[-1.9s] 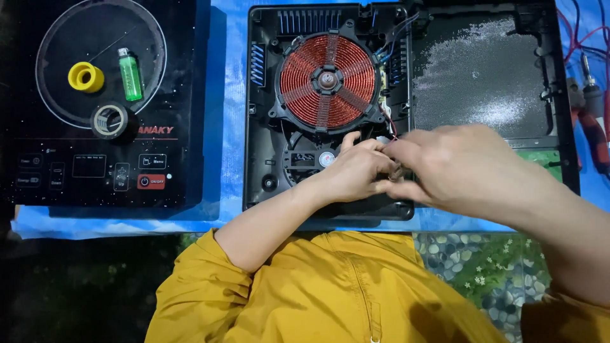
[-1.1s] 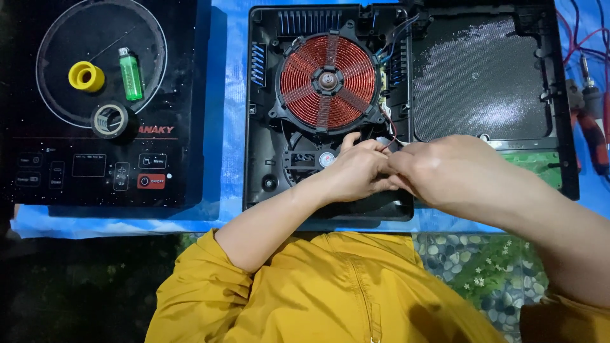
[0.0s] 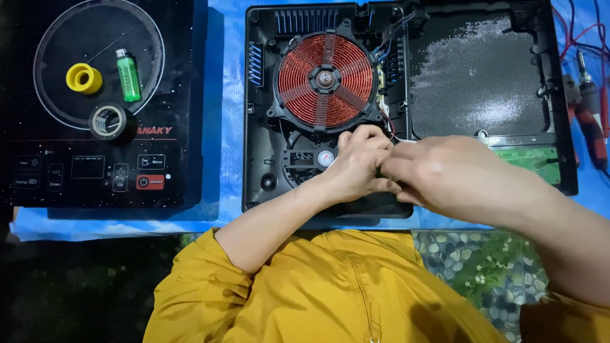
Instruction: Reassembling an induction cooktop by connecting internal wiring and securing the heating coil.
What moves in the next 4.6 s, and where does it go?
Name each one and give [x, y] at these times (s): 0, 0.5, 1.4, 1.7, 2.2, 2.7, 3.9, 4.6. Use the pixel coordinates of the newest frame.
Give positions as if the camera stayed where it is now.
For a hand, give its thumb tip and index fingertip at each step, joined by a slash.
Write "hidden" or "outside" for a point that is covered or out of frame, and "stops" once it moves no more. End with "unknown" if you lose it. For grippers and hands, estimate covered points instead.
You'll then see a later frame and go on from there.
clear-handled screwdriver: hidden [418, 177] [420, 180] [408, 183] [409, 170] [401, 177] [421, 178] [414, 176]
left hand: [402, 192]/[390, 171] [382, 166]/[397, 163] [374, 167]/[387, 161] [377, 177]/[393, 166] [401, 185]/[387, 172] [402, 192]/[397, 172] [381, 182]/[375, 183] [380, 184]/[376, 179]
right hand: [399, 193]/[397, 183] [434, 181]/[426, 172] [441, 178]/[439, 182] [447, 185]/[424, 183] [387, 188]/[386, 169] [394, 191]/[389, 174] [427, 178]/[433, 175] [419, 177]/[427, 173]

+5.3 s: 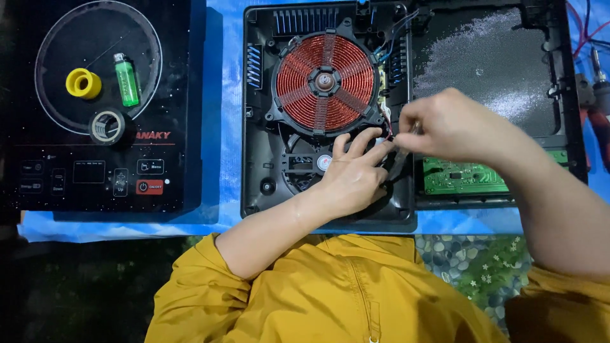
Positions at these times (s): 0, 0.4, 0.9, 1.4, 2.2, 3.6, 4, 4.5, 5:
clear-handled screwdriver: [404, 151] [411, 143] [406, 142] [425, 157] [428, 221] [408, 180] [405, 179] [391, 177] [395, 177]
left hand: [381, 188]/[376, 181] [381, 195]/[379, 182] [382, 192]/[379, 181] [375, 186]/[375, 187] [378, 191]/[379, 184] [405, 193]/[384, 181] [401, 197]/[388, 185] [409, 195]/[400, 180] [404, 201]/[401, 188]
right hand: [395, 140]/[406, 143] [403, 129]/[416, 131] [401, 131]/[403, 125] [424, 145]/[434, 138] [424, 227]/[439, 230] [390, 186]/[395, 170] [392, 201]/[402, 178] [413, 181]/[418, 191] [435, 186]/[401, 194]

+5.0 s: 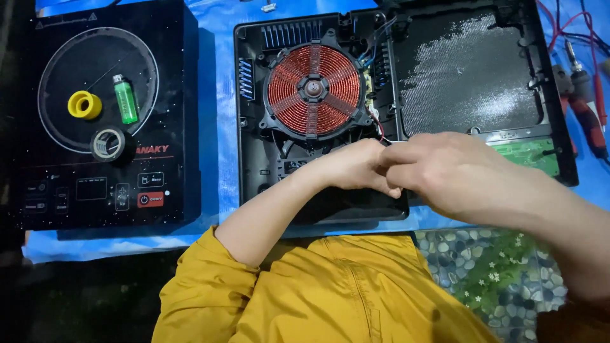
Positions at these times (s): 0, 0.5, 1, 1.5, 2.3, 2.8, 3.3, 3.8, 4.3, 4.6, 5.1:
left hand: [397, 196]/[393, 183] [397, 195]/[403, 185] [401, 190]/[395, 179] [399, 194]/[403, 187] [400, 197]/[402, 185] [391, 187]/[394, 179] [397, 204]/[388, 188] [394, 207]/[414, 157] [388, 194]/[385, 182] [390, 191]/[387, 185] [393, 193]/[385, 175]
right hand: [425, 177]/[393, 187] [389, 189]/[412, 162] [388, 195]/[388, 156] [398, 181]/[415, 182] [412, 177]/[402, 183] [416, 178]/[394, 179] [379, 191]/[388, 169] [400, 189]/[380, 181] [392, 201]/[376, 188] [410, 181]/[386, 184] [385, 196]/[377, 167]

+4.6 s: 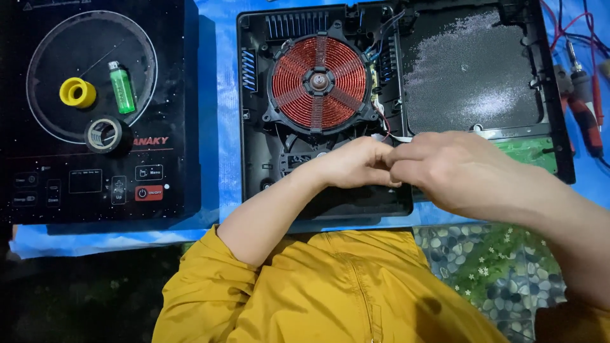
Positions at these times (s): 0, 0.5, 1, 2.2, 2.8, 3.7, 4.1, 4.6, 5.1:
clear-handled screwdriver: hidden [398, 170] hidden hidden hidden [402, 165] [402, 167] [402, 170] [432, 184]
left hand: [398, 186]/[394, 180] [400, 188]/[393, 169] [393, 194]/[413, 165] [408, 190]/[411, 175] [406, 190]/[406, 179] [397, 187]/[410, 170] [397, 188]/[405, 172] [401, 191]/[396, 174] [394, 184]/[405, 160]
right hand: [421, 177]/[396, 178] [395, 191]/[387, 162] [416, 184]/[406, 184] [398, 180]/[402, 162] [413, 183]/[388, 166] [402, 179]/[404, 152] [402, 175]/[423, 170] [404, 185]/[399, 173] [431, 181]/[439, 174]

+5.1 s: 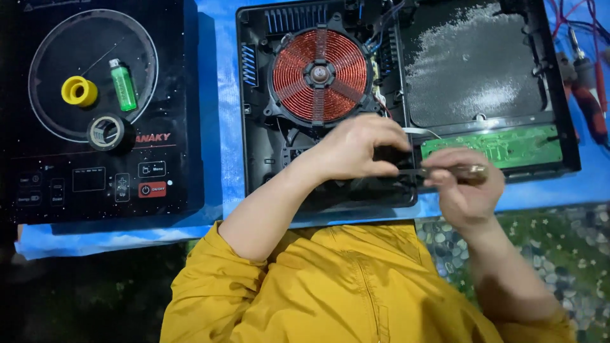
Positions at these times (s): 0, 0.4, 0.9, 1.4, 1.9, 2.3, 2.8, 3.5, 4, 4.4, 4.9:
clear-handled screwdriver: [435, 173] [442, 178] [420, 190] [438, 164] [438, 167] [438, 182] [431, 205] [433, 206] [447, 151] [428, 152] [417, 161]
left hand: [397, 175]/[407, 150] [376, 175]/[384, 163] [376, 174]/[383, 162] [380, 170]/[385, 163] [385, 166]/[382, 168] [387, 167]/[384, 164] [384, 173]/[385, 167] [390, 166]/[384, 167] [377, 161]/[370, 164] [374, 187]/[367, 176] [375, 190]/[369, 175]
right hand: [433, 170]/[442, 163] [453, 169]/[457, 171] [404, 187]/[422, 187] [449, 145]/[453, 156] [443, 151]/[446, 158] [418, 181]/[433, 180] [411, 204]/[430, 204] [416, 199]/[432, 204] [432, 157]/[446, 129] [415, 163]/[417, 134] [398, 165]/[405, 152]

